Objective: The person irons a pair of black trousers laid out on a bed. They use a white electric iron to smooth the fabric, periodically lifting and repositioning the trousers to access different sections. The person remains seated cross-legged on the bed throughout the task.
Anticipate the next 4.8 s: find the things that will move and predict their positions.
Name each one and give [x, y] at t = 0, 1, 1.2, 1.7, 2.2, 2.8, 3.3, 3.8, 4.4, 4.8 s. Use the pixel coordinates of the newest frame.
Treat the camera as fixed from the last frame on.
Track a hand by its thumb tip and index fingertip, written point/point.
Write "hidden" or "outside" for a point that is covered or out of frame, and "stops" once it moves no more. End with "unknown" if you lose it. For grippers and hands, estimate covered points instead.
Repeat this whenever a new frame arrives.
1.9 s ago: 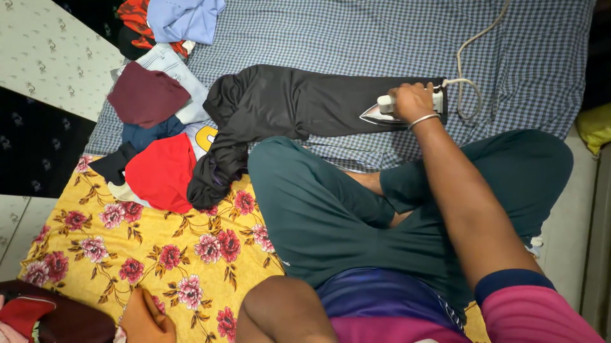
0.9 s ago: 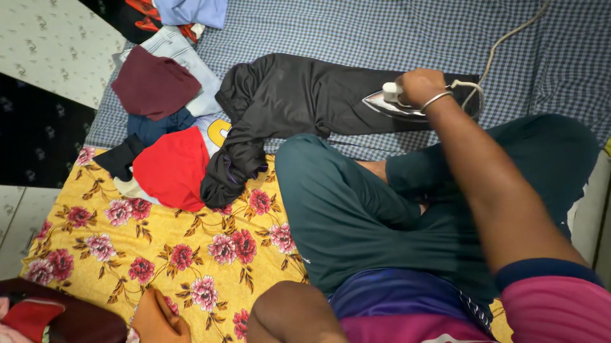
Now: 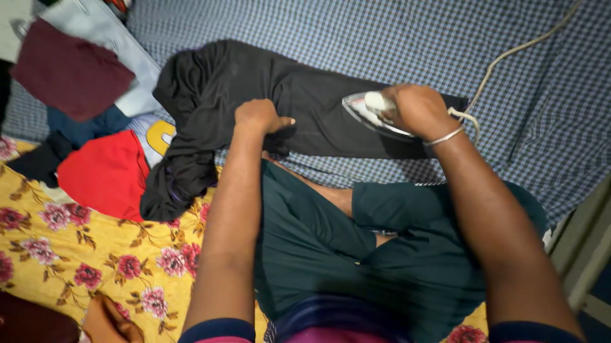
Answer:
white electric iron: [384, 113] [374, 118] [365, 118] [375, 106] [345, 129] [351, 99] [322, 86] [351, 97] [396, 114] [368, 123]
left hand: [292, 125]/[268, 118] [286, 128]/[272, 121] [282, 119]/[273, 116] [277, 117]/[274, 111] stops
right hand: [385, 114]/[383, 96] [380, 123]/[372, 104] [370, 123]/[363, 103] [378, 106]/[376, 85] [348, 137]/[339, 119] [352, 98]/[349, 77] [321, 84]/[319, 65] [348, 92]/[347, 75] [403, 117]/[394, 97] [374, 130]/[366, 109]

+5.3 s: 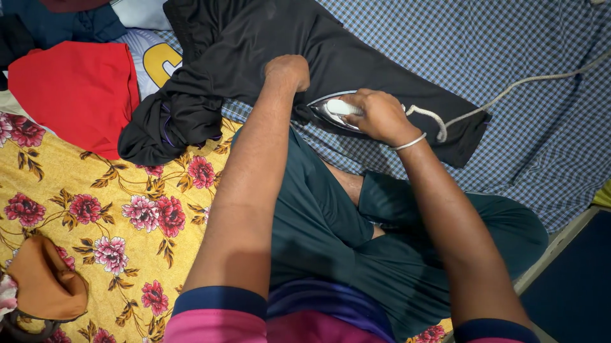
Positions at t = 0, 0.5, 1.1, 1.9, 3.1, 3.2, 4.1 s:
white electric iron: [351, 111] [388, 123] [436, 134] [433, 109] [434, 135] [441, 128] [412, 117]
black trousers: [289, 53] [288, 54] [294, 55] [299, 57] stops
right hand: [346, 120]/[342, 99] [390, 133]/[389, 110] [442, 141]/[443, 120] [435, 106]/[448, 86] [440, 147]/[440, 123] [444, 136]/[450, 112] [414, 122]/[418, 102]

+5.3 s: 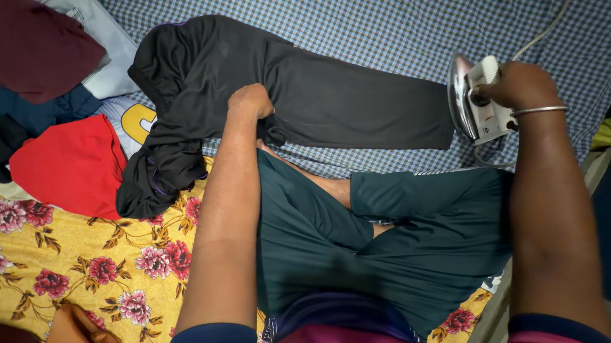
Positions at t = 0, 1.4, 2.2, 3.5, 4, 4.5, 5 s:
white electric iron: [479, 98] [512, 47] [596, 33] outside outside [432, 110] [415, 117]
black trousers: [260, 85] [260, 83] [274, 90] [316, 103] [321, 105] [310, 102] [293, 100]
left hand: [269, 110]/[260, 101] [271, 107]/[259, 97] [458, 151]/[447, 114] [546, 148]/[542, 141] [501, 182]/[495, 167] [302, 79]/[291, 72] [304, 79]/[293, 75]
right hand: [477, 97]/[496, 84] [506, 63]/[515, 61] outside outside outside [437, 117]/[440, 101] [414, 127]/[416, 114]

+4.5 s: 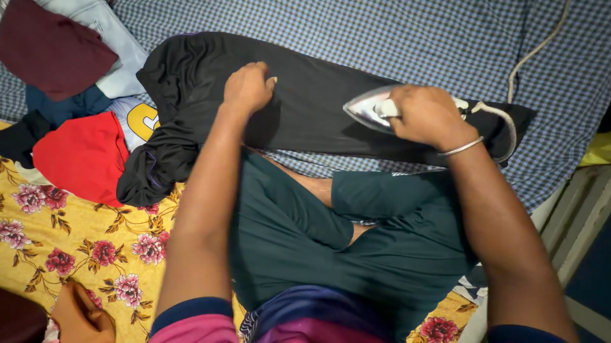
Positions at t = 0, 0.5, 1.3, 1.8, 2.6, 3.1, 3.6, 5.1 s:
white electric iron: [390, 111] [381, 119] [364, 117] [392, 101] [399, 100] [375, 117] [330, 120] [332, 110]
black trousers: [282, 103] [268, 100] [266, 93] [270, 94] [270, 94] [269, 94] [262, 95] [262, 91]
left hand: [274, 81]/[265, 74] [278, 82]/[269, 78] [294, 98]/[283, 92] [295, 97]/[283, 92] [295, 96]/[283, 93] [294, 97]/[281, 93] [284, 86]/[272, 81] [271, 74]/[259, 71]
right hand: [394, 117]/[397, 103] [379, 129]/[382, 117] [350, 131]/[365, 117] [376, 90]/[401, 87] [391, 99]/[406, 84] [377, 130]/[373, 111] [318, 133]/[324, 118] [322, 119]/[331, 105]

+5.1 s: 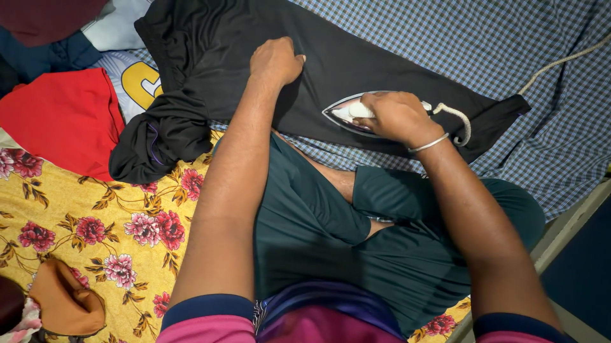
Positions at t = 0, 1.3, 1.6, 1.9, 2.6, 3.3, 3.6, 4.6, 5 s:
white electric iron: [368, 113] [411, 128] [405, 111] [417, 103] [355, 75] [326, 36] [326, 45] [334, 86] [321, 84]
black trousers: [288, 76] [295, 81] [295, 79] [293, 80] [279, 72] [273, 71] [268, 70] [273, 75] [274, 75]
left hand: [302, 58]/[288, 52] [309, 63]/[296, 54] [310, 62]/[296, 54] [307, 63]/[294, 56] [305, 65]/[295, 59] [293, 44]/[290, 37] [289, 26]/[280, 20] [295, 38]/[287, 29] [296, 40]/[287, 31]
right hand: [355, 122]/[367, 106] [407, 134]/[412, 119] [394, 109]/[416, 100] [409, 96]/[434, 88] [343, 69]/[368, 61] [314, 23]/[337, 14] [312, 40]/[335, 27] [321, 85]/[345, 76] [310, 82]/[331, 71]

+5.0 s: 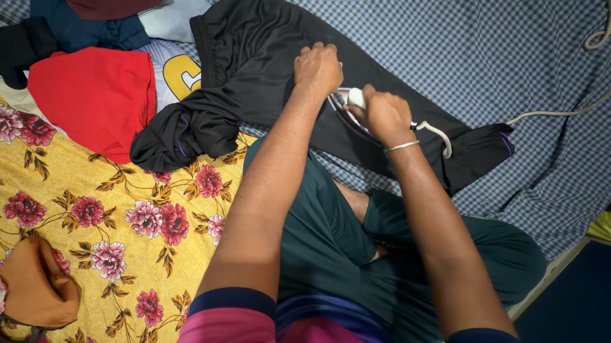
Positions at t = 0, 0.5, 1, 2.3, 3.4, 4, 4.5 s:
white electric iron: [357, 111] [352, 129] [391, 107] [478, 164] [466, 153] [457, 151] [440, 153]
black trousers: [309, 93] [309, 92] [309, 93] [343, 103] [352, 105] [353, 99] [342, 90]
left hand: [338, 66]/[331, 56] [337, 65]/[329, 57] [337, 67]/[329, 57] [341, 80]/[334, 71] [385, 124]/[380, 113] [398, 108]/[396, 99] [396, 99]/[393, 88]
right hand: [347, 107]/[368, 101] [337, 130]/[356, 122] [382, 99]/[405, 97] [469, 156]/[484, 149] [456, 155]/[466, 142] [450, 156]/[458, 145] [426, 159]/[436, 148]

